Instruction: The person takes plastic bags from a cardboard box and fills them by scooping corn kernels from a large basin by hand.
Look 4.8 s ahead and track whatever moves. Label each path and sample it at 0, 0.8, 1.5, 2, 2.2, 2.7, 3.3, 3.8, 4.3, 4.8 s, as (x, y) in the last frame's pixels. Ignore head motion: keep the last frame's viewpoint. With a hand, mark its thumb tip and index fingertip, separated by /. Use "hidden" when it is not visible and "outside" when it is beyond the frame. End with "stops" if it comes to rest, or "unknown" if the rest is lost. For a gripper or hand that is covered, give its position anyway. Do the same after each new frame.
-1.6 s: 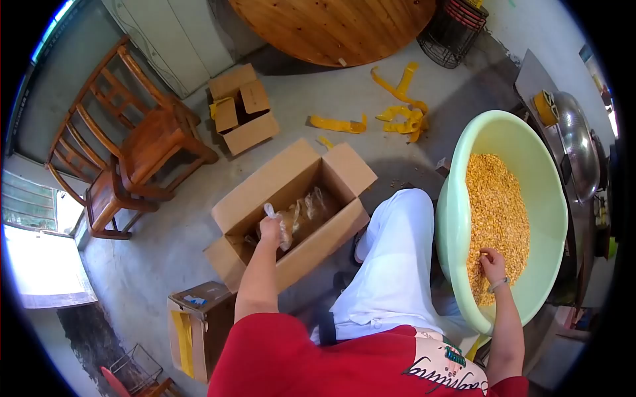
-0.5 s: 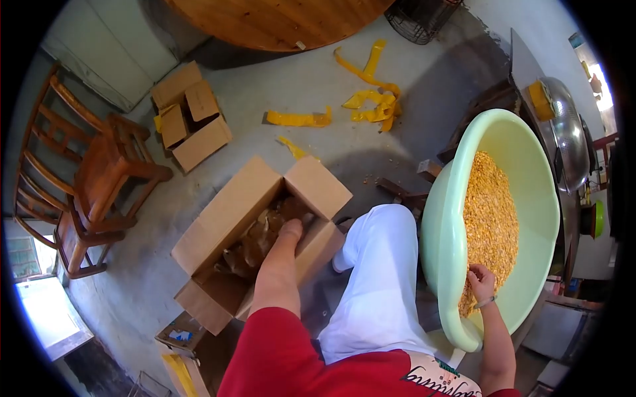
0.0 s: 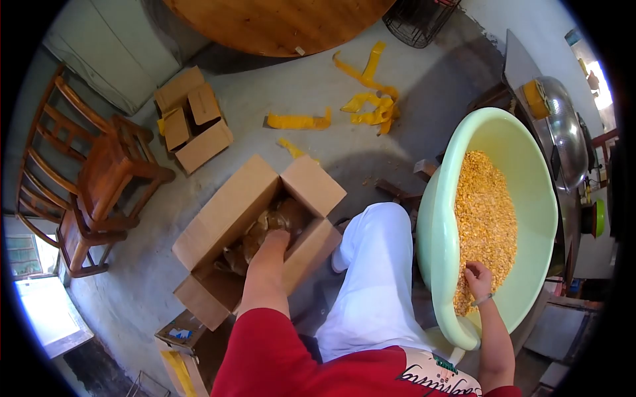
left hand: (282, 243)/(286, 236) (364, 238)/(368, 229) (480, 284)/(486, 277) (460, 294)/(459, 279) (456, 308)/(456, 291) (471, 298)/(478, 282) (468, 292)/(472, 282) (470, 295)/(473, 285) (471, 292)/(474, 284) (473, 299)/(475, 287)
right hand: (466, 271)/(467, 265) (455, 284)/(456, 273) (490, 278)/(486, 269) (533, 327)/(535, 319) (495, 345)/(496, 343) (438, 338)/(442, 330) (436, 322)/(442, 317) (443, 333)/(443, 334) (450, 342)/(450, 341) (464, 350)/(461, 349)

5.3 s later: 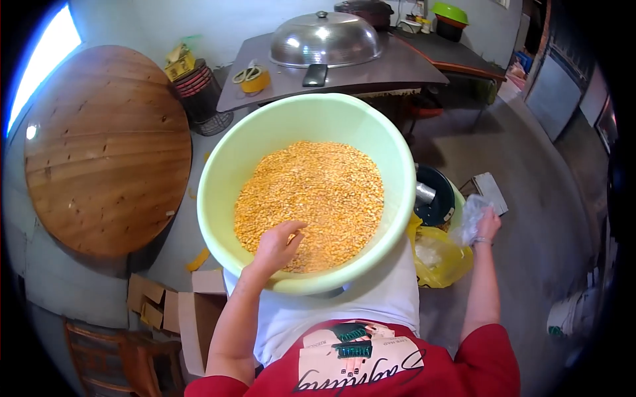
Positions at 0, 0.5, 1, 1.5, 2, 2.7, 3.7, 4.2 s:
clear plastic bag: (471, 218) (341, 163) (287, 211) (279, 208) (296, 216) (290, 216) stops
right hand: (490, 207)/(483, 209) (340, 154)/(340, 147) (284, 192)/(283, 198) (288, 230)/(278, 216) (315, 204)/(308, 201) (298, 222)/(291, 220) (303, 218)/(309, 213) (322, 201)/(329, 206)

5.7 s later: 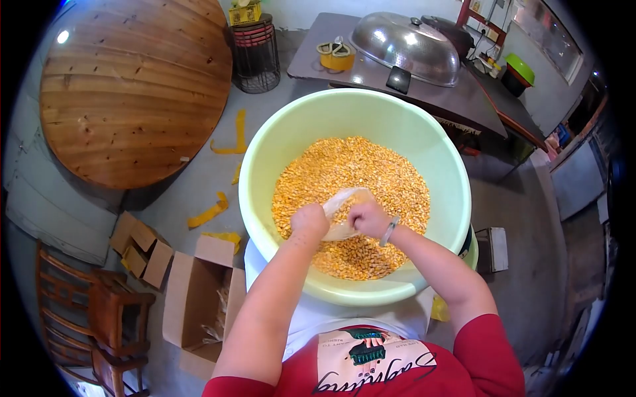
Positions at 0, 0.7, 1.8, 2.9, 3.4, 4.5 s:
left hand: (327, 218)/(317, 217) (341, 227)/(344, 222) (323, 225)/(324, 225) (315, 207)/(317, 200) (313, 222)/(313, 218) unknown
right hand: (355, 221)/(348, 222) (334, 256)/(337, 249) (338, 212)/(335, 207) (350, 248)/(357, 243) (349, 233)/(350, 232) (359, 208)/(353, 211)

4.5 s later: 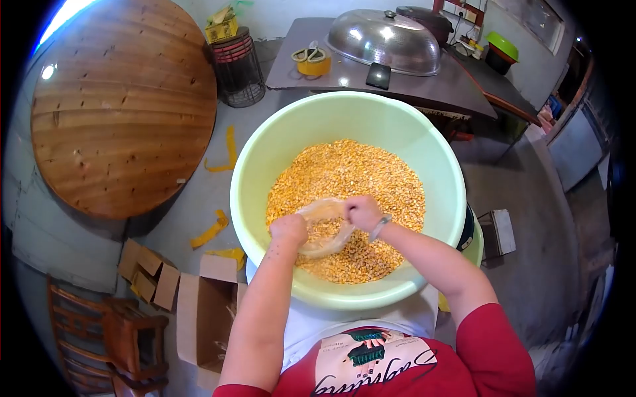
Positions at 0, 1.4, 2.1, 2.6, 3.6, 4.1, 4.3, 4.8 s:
right hand: (349, 212)/(344, 216) (315, 212)/(320, 221) (351, 197)/(346, 198) (345, 236)/(348, 234) (318, 212)/(321, 221) (309, 228)/(301, 226) (335, 218)/(324, 218) (348, 230)/(349, 225)

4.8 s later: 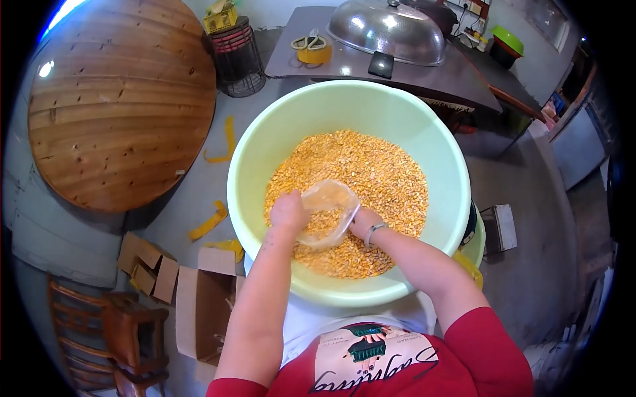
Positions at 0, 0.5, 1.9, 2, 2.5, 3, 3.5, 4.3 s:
left hand: (305, 210)/(297, 202) (339, 239)/(339, 231) (305, 202)/(302, 201) (306, 201)/(303, 200) (313, 201)/(304, 202) (308, 203)/(304, 203) (310, 200)/(307, 202) (316, 207)/(311, 205)
right hand: (348, 223)/(350, 218) (345, 223)/(343, 221) (351, 208)/(346, 210) (369, 190)/(363, 189) (349, 234)/(354, 231) (351, 231)/(352, 230) (318, 213)/(326, 220) (357, 224)/(350, 226)

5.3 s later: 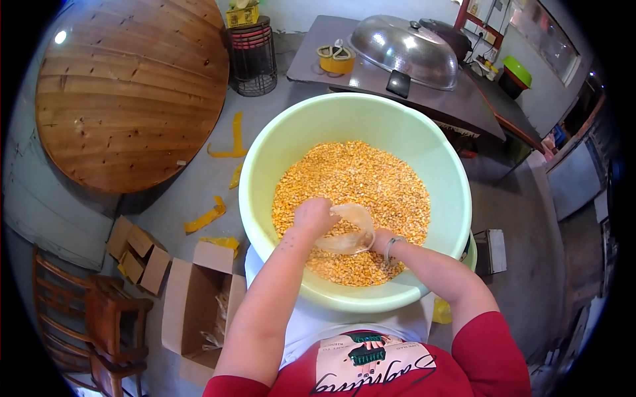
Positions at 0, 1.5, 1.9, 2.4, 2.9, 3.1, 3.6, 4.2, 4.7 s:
clear plastic bag: (345, 229) (345, 225) (351, 225) (357, 227) (349, 236) (346, 243) (343, 240) (345, 252) (347, 253)
left hand: (334, 214)/(328, 213) (336, 207)/(328, 211) (336, 207)/(326, 210) (339, 241)/(335, 234) (354, 231)/(343, 231) (337, 241)/(331, 236) (326, 213)/(321, 217) (342, 234)/(340, 225) (327, 252)/(328, 239)
right hand: (365, 241)/(370, 243) (365, 214)/(359, 214) (383, 236)/(389, 206) (389, 204)/(386, 207) (368, 204)/(355, 203) (358, 201)/(346, 200) (348, 214)/(344, 196) (327, 243)/(325, 235) (337, 224)/(331, 231)

